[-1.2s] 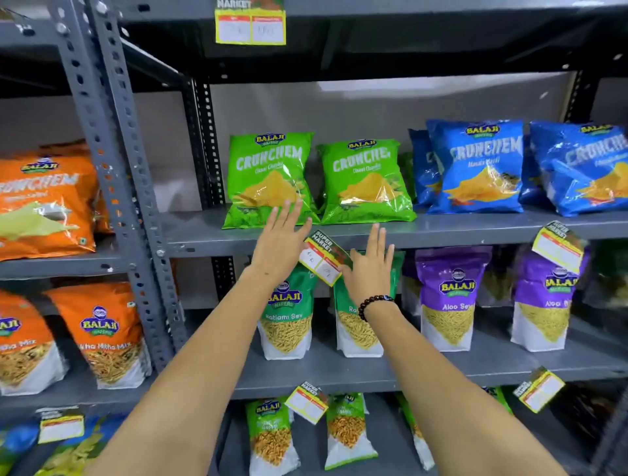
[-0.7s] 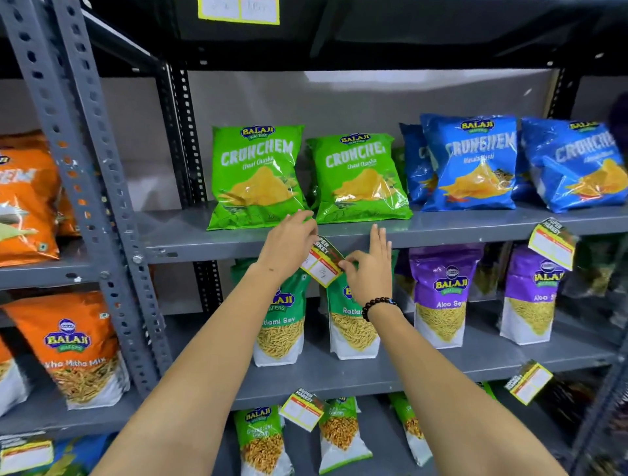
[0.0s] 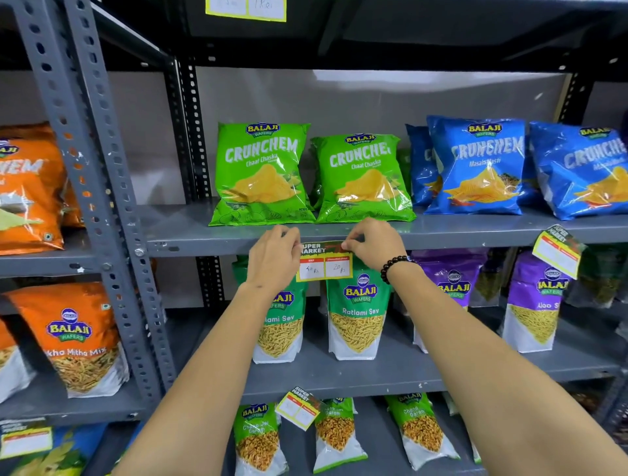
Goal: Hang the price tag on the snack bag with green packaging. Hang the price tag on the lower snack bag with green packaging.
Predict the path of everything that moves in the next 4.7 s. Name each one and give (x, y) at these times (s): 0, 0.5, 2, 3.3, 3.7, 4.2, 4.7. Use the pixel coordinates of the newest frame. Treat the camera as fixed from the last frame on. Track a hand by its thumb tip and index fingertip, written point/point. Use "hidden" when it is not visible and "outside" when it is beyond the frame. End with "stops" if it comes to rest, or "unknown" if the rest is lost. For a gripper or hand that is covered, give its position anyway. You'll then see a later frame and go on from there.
yellow supermarket price tag: (298, 407) (298, 407) (306, 408) (320, 404) (322, 407) (324, 408) (312, 407)
left hand: (297, 241)/(294, 244) (299, 234)/(289, 230) (290, 407)/(293, 403) (299, 391)/(298, 390) (311, 394)/(298, 383) (314, 396)/(299, 378) (455, 409)/(445, 390)
right hand: (341, 242)/(345, 247) (340, 238)/(360, 229) (324, 408)/(328, 416) (337, 389)/(342, 390) (323, 391)/(341, 377) (338, 399)/(344, 375) (498, 394)/(492, 371)

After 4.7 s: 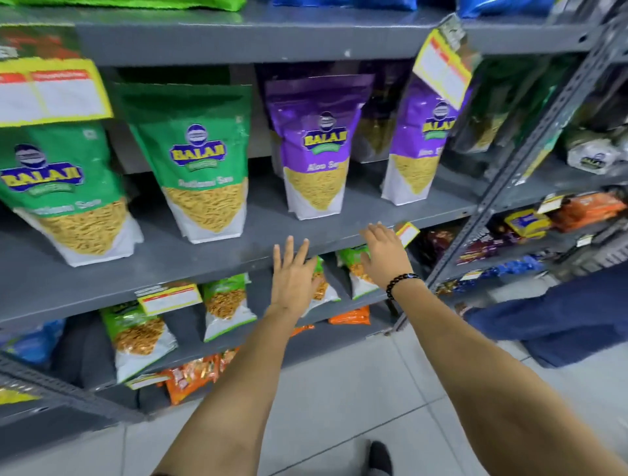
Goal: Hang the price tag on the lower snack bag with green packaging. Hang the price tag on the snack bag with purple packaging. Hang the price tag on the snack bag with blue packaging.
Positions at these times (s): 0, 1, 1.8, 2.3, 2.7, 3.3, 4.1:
yellow supermarket price tag: (406, 234) (395, 242) (386, 243) (390, 238) (394, 239) (418, 236) (418, 236)
left hand: (322, 273)/(316, 255) (389, 243)/(382, 247) (372, 236)/(367, 237) (372, 230)/(362, 230) (380, 229)/(361, 221) (395, 210)/(379, 184) (436, 37)/(433, 19)
right hand: (366, 251)/(364, 229) (408, 223)/(407, 226) (406, 231)/(403, 235) (400, 227)/(407, 230) (392, 227)/(403, 213) (427, 181)/(434, 164) (488, 51)/(482, 57)

